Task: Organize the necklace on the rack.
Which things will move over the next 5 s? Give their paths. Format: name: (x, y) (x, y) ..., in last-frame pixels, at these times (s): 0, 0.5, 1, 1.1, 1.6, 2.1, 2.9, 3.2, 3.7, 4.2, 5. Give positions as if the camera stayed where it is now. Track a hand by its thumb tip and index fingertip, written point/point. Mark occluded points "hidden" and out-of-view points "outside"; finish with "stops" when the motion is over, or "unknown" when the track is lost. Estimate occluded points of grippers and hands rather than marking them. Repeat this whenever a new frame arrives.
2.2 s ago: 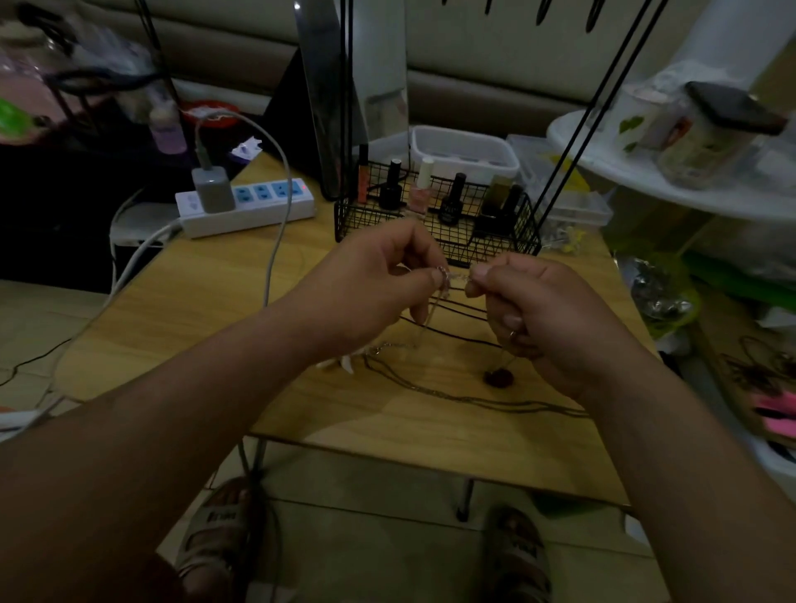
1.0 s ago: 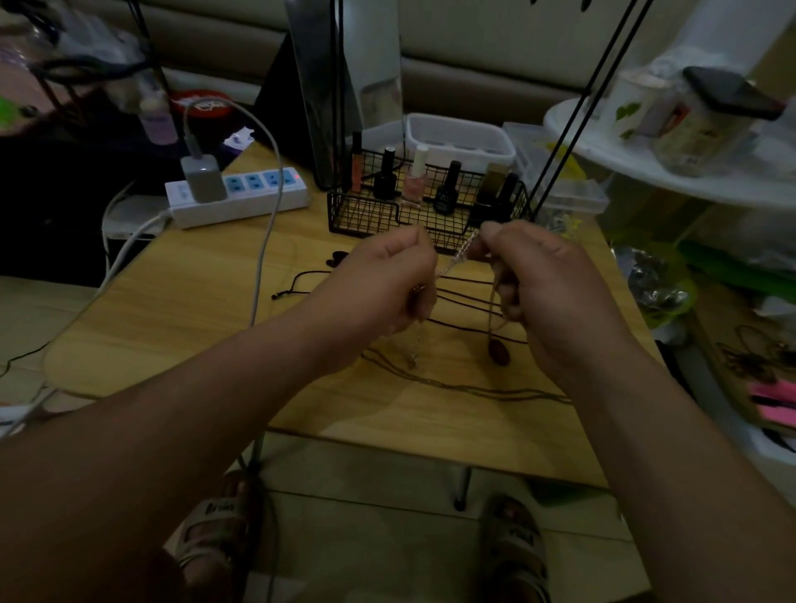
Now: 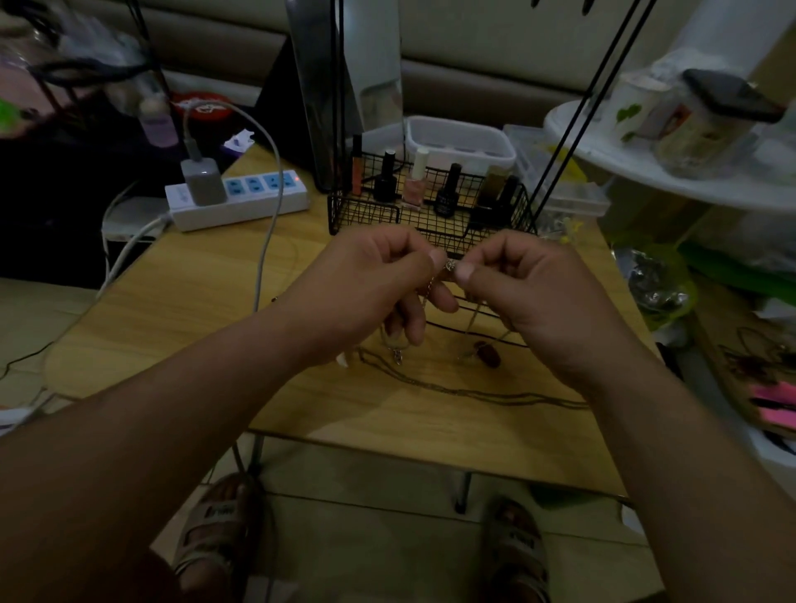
silver chain necklace with red oval pendant: (438, 281) (450, 304) (429, 285) (429, 289) (442, 309) (430, 292) (416, 314) (428, 310) (459, 275) (455, 280) (442, 312)
left hand: (434, 262)/(438, 281) (438, 288)/(440, 288) (427, 261)/(428, 272) (429, 264)/(430, 274) (435, 273)/(438, 285) (424, 258)/(432, 275) (434, 263)/(435, 275) (428, 264)/(430, 278) (443, 274)/(456, 274) (446, 288)/(444, 283) (436, 294)/(440, 295)
right hand: (458, 270)/(465, 276) (460, 271)/(459, 283) (458, 275)/(451, 276) (449, 275)/(445, 280) (454, 291)/(447, 296) (459, 283)/(449, 279) (447, 281)/(452, 287) (456, 277)/(450, 287) (462, 259)/(468, 276) (468, 282)/(466, 293) (471, 258)/(465, 285)

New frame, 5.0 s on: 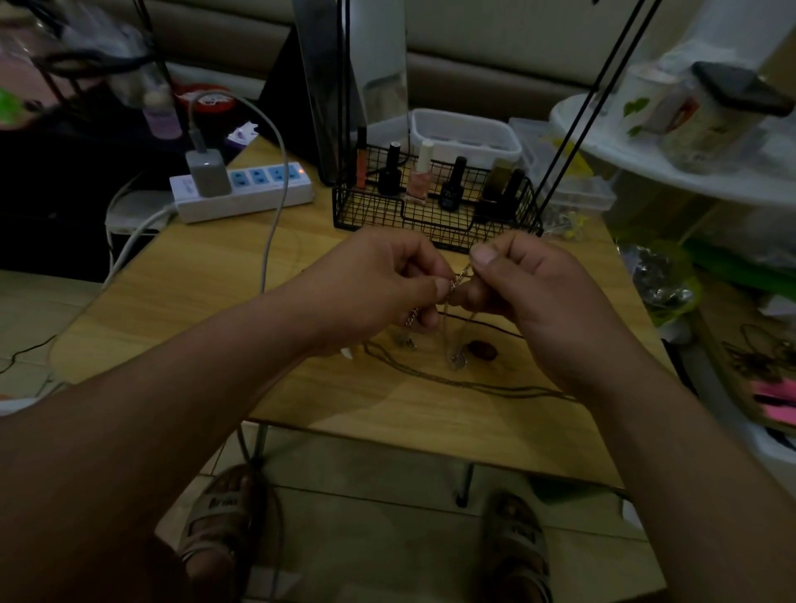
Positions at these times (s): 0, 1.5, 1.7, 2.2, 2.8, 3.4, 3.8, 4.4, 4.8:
silver chain necklace with red oval pendant: (448, 305) (448, 324) (448, 312) (436, 312) (441, 299) (435, 304) (454, 312) (466, 285) (463, 291)
left hand: (442, 286)/(445, 287) (449, 286)/(458, 264) (447, 288)/(461, 267) (436, 267)/(437, 274) (432, 264)/(445, 237) (431, 272)/(450, 233) (430, 266)/(448, 233) (467, 299)/(460, 283) (442, 285)/(445, 290)
right hand: (477, 250)/(471, 277) (452, 282)/(449, 289) (450, 285)/(453, 288) (449, 289)/(454, 264) (454, 289)/(440, 280) (446, 281)/(448, 284) (456, 271)/(455, 275) (480, 244)/(479, 245) (485, 243)/(482, 249)

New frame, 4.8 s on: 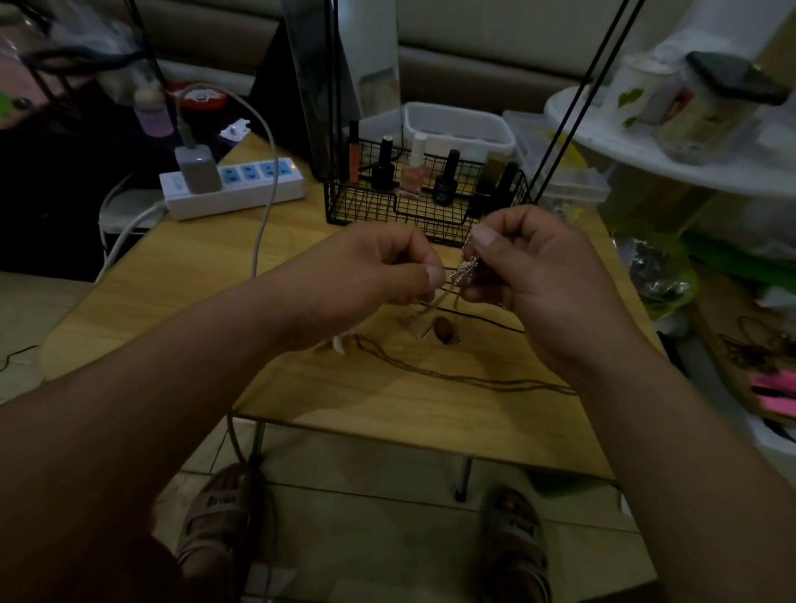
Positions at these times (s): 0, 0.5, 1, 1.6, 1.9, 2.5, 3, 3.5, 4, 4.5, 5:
silver chain necklace with red oval pendant: (455, 283) (457, 283) (454, 269) (471, 227) (469, 259) (436, 271) (463, 267) (450, 275) (439, 275) (445, 312) (444, 302)
left hand: (433, 278)/(437, 283) (426, 251)/(415, 263) (409, 223)/(401, 232) (441, 227)/(464, 252) (436, 253)/(460, 281) (381, 200)/(373, 220) (456, 271)/(459, 276) (408, 220)/(410, 236) (406, 214)/(407, 233) (406, 261)/(415, 232) (362, 141)/(389, 116)
right hand: (476, 235)/(473, 241) (483, 226)/(472, 230) (508, 210)/(497, 218) (517, 205)/(505, 218) (517, 199)/(508, 206) (468, 278)/(466, 274) (491, 215)/(481, 235) (467, 249)/(470, 284) (499, 210)/(493, 248) (504, 220)/(487, 225) (539, 258)/(533, 239)

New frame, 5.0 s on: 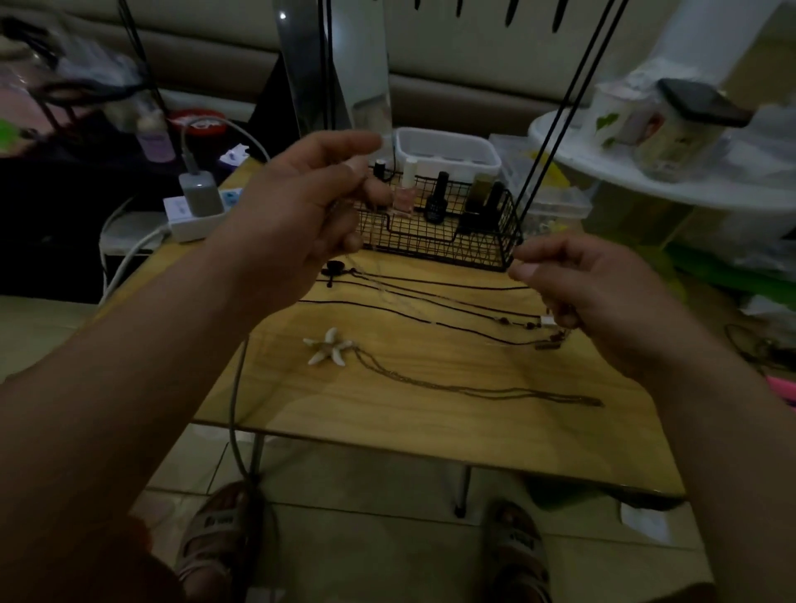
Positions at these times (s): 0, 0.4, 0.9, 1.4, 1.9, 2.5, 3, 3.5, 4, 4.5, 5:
silver chain necklace with red oval pendant: (435, 316) (446, 272) (448, 319) (439, 306) (493, 214) (474, 42) (413, 176) outside (462, 36) (459, 39) (464, 57)
left hand: (356, 168)/(380, 146) (340, 207)/(362, 165) (328, 237)/(353, 211) (436, 253)/(465, 241) (414, 210)/(402, 231) outside outside outside outside/(353, 14) (353, 17)/(350, 42) (380, 33)/(391, 57)
right hand: (523, 272)/(518, 254) (563, 316)/(549, 282) (593, 318)/(573, 293) (453, 314)/(447, 258) (617, 225)/(602, 246) (596, 126)/(587, 150) outside outside/(581, 23) (582, 27)/(556, 72) (578, 44)/(553, 96) (520, 78)/(494, 87)

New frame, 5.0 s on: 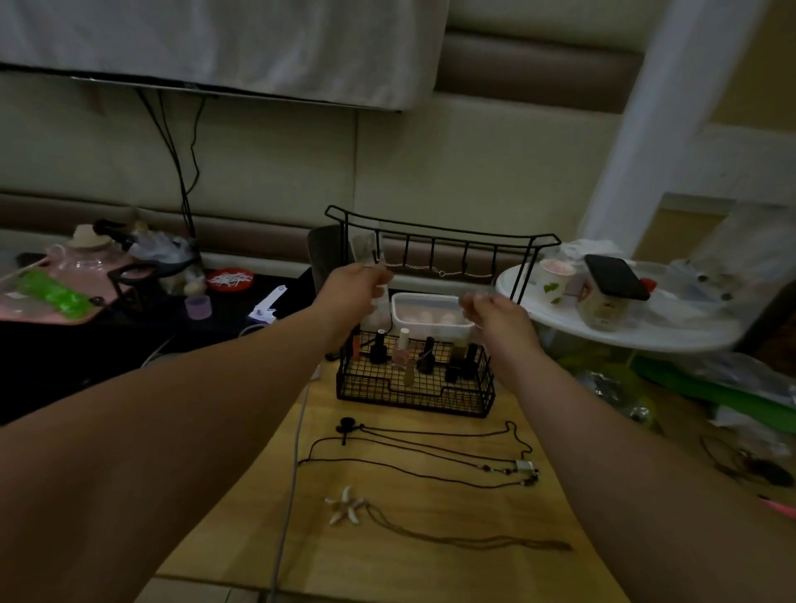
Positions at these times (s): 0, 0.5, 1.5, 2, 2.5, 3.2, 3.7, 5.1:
silver chain necklace with red oval pendant: (438, 274) (430, 270) (430, 267) (417, 386) stops
white starfish pendant necklace: (440, 541) (440, 541) (440, 541) (440, 541) (440, 541) (421, 534) (386, 506) (410, 340)
left hand: (381, 268)/(388, 278) (370, 295)/(382, 311) (376, 339)/(377, 341) (370, 345)/(370, 346) (387, 403)/(389, 407) (401, 528)/(408, 515) (413, 468)/(423, 463) (365, 249)/(366, 256)
right hand: (476, 294)/(459, 299) (482, 318)/(467, 329) (476, 349)/(472, 351) (508, 366)/(499, 372) (507, 409)/(495, 417) (430, 542)/(428, 521) (468, 488)/(463, 485) (517, 259)/(512, 274)

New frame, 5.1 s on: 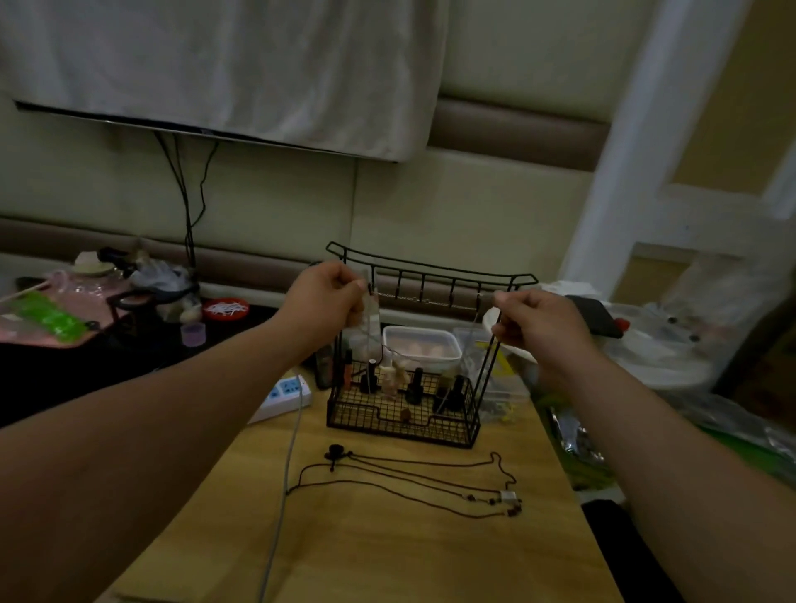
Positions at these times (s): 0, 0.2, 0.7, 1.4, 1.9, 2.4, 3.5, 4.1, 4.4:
white starfish pendant necklace: (400, 367) (375, 368) (378, 366) (420, 380) (422, 374) (412, 387) (423, 428) stops
black cord necklace with beads and silver pendant: (405, 495) (405, 495) (405, 495) (405, 495) (405, 495) (405, 495) (423, 500) (453, 378) (412, 528)
left hand: (361, 281)/(363, 287) (362, 270)/(362, 279) (372, 290)/(371, 289) (367, 264)/(366, 283) (363, 278)/(353, 295) (360, 302)/(352, 303) (412, 490)/(405, 495) (410, 364)/(414, 386) (450, 315)/(443, 335)
right hand: (498, 295)/(494, 308) (496, 285)/(494, 301) (491, 272)/(486, 279) (480, 278)/(480, 288) (486, 296)/(485, 304) (477, 326)/(475, 328) (434, 500)/(432, 482) (493, 393)/(484, 408) (461, 341)/(458, 362)

